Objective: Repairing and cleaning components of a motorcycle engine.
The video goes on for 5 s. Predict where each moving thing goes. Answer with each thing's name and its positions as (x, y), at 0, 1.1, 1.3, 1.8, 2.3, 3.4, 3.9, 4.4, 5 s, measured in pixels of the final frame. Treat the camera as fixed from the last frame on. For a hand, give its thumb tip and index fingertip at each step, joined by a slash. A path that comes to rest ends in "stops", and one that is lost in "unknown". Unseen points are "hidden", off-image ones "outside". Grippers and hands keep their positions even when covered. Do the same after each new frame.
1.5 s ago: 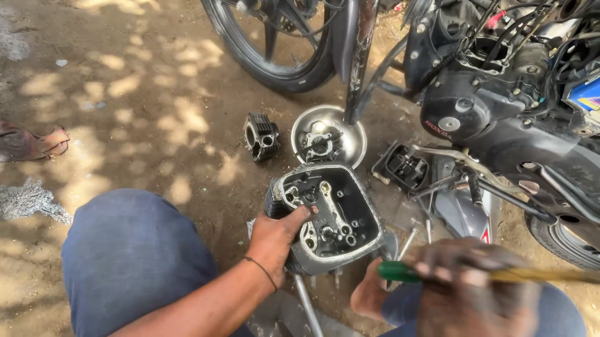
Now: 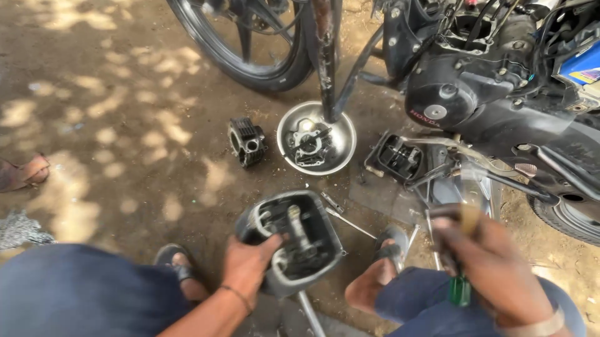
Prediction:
finned engine cylinder head: (292, 242) (285, 232) (307, 227) (295, 225) (261, 240) (268, 234) (254, 233) (242, 250) (237, 256)
green-handled flat screwdriver: (464, 253) (354, 200) (390, 207) (380, 265) (331, 253) (292, 233) (277, 249) (293, 224) (289, 228)
left hand: (281, 236)/(268, 223) (281, 230)/(255, 228) (298, 224)/(277, 215) (310, 225)/(276, 200) (249, 224)/(244, 236) (237, 216)/(253, 232) (225, 226)/(241, 227) (223, 234)/(229, 235) (221, 241)/(222, 235)
right hand: (443, 215)/(431, 214) (361, 209)/(362, 203) (371, 214)/(379, 209) (363, 262)/(365, 265) (320, 253)/(317, 252) (281, 256)/(297, 234) (266, 259)/(272, 249) (286, 213)/(281, 221) (279, 225)/(275, 230)

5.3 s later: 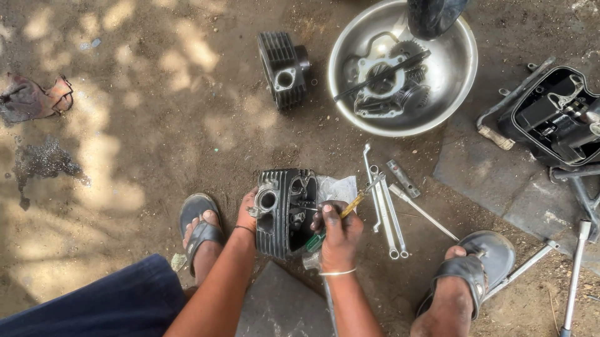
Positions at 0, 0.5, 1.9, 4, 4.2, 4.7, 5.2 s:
finned engine cylinder head: (285, 212) (284, 211) (302, 205) (304, 185) (310, 184) (320, 191) (314, 192)
green-handled flat screwdriver: (344, 213) (336, 216) hidden (422, 226) stops
metal hammer with steel handle: (327, 292) (327, 292) (327, 292) (376, 267) (402, 258) (413, 243) (413, 243)
thin steel engine valve: (311, 209) (306, 209) (329, 213) (350, 251) (350, 251) (344, 238) (339, 225)
left hand: (266, 190)/(269, 185) (267, 190)/(269, 184) (302, 227)/(314, 210) (320, 226)/(324, 207) (328, 227)/(333, 193) (329, 233)/(331, 194) (328, 232)/(324, 222)
right hand: (327, 206)/(322, 209) (319, 210)/(315, 210) (365, 202)/(364, 200) (372, 297)/(374, 298) (393, 288)/(409, 287) (341, 275)/(341, 264) (364, 236)/(351, 229)

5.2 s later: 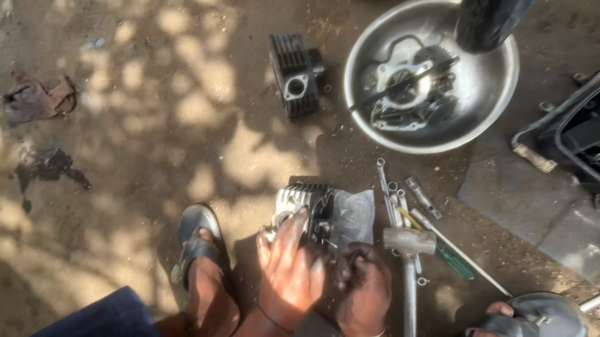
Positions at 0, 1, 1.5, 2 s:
metal hammer with steel handle: (410, 271) (396, 257) (403, 255) (404, 258)
thin steel engine valve: (334, 246) (334, 240) (344, 234) (344, 238)
left hand: (320, 256)/(316, 246) (315, 249)/(329, 227) (323, 250)/(339, 225) (323, 250)/(337, 229)
right hand: (361, 260)/(347, 251) (372, 268)/(395, 253) (387, 268)/(419, 253) (394, 277)/(416, 267)

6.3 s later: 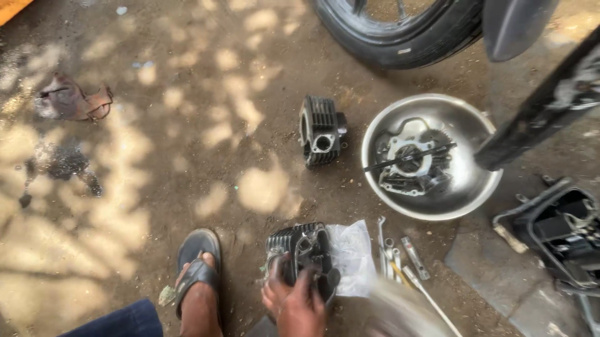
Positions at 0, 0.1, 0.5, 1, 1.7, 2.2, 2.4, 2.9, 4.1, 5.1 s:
finned engine cylinder head: (302, 256) (298, 260) (303, 263) (308, 263) (305, 262) (308, 264) (309, 259) (312, 262) (321, 251) (320, 254)
metal hammer with steel handle: hidden (362, 299) (380, 316) (377, 310) (377, 296) (372, 307) (415, 311) (392, 301) (431, 300) (413, 312)
left hand: (312, 291)/(315, 268) (305, 293)/(305, 270) (312, 294)/(314, 273) (315, 292)/(315, 274) (313, 294)/(314, 272) (320, 294)/(283, 249) (316, 290)/(280, 248) (315, 292)/(286, 246) (330, 288)/(304, 242) (329, 285)/(303, 245)

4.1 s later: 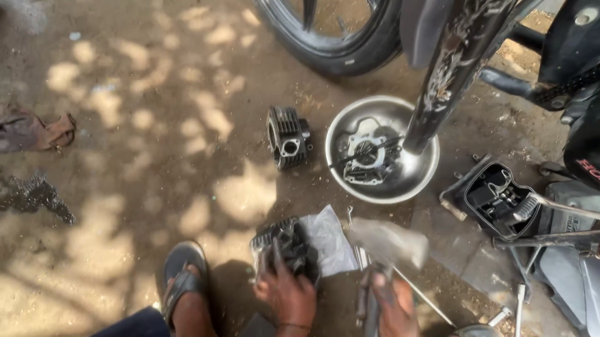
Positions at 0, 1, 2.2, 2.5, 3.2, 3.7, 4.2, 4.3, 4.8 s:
finned engine cylinder head: (286, 250) (285, 253) (282, 282) (279, 277) (278, 286) (287, 287) (266, 285) (264, 284) (274, 275)
metal hammer with steel handle: (380, 271) (361, 279) outside outside stops
left hand: (298, 283)/(270, 244) (297, 280)/(269, 247) (253, 250)/(251, 245) (245, 246)/(253, 246) (259, 242)/(270, 249) (271, 238)/(280, 248) (311, 273)/(308, 263) (306, 288)/(306, 273) (288, 311)/(291, 300)
right hand: (376, 287)/(367, 292) (359, 288)/(352, 291) (320, 282)/(326, 273) (285, 281)/(287, 270) (284, 277)/(284, 275) (326, 270)/(334, 264) (333, 275)/(331, 262) (331, 278)/(328, 263) (299, 306)/(292, 285)

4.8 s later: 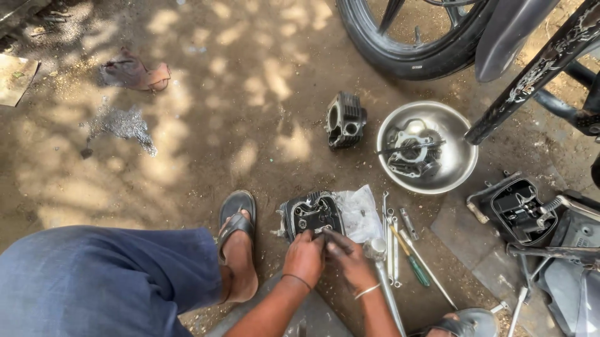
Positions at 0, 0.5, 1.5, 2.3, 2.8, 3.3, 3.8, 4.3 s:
finned engine cylinder head: (311, 217) (311, 226) (321, 223) (343, 222) (346, 223) (336, 214) (335, 212) (327, 214)
metal hammer with steel handle: (384, 284) (384, 284) (384, 284) (384, 284) (384, 284) (388, 264) (401, 243) (433, 249)
left hand: (318, 248)/(322, 240) (280, 209)/(270, 209) (300, 196)/(310, 205) (346, 196)/(337, 185) (350, 219)/(357, 208) (350, 220)/(360, 215) stops
right hand: (328, 246)/(323, 230) (330, 230)/(329, 221) (341, 223)/(342, 215) (359, 211)/(358, 204) (363, 213)/(368, 205) (372, 259)/(372, 273) (382, 243)/(375, 257) (411, 238)/(403, 249)

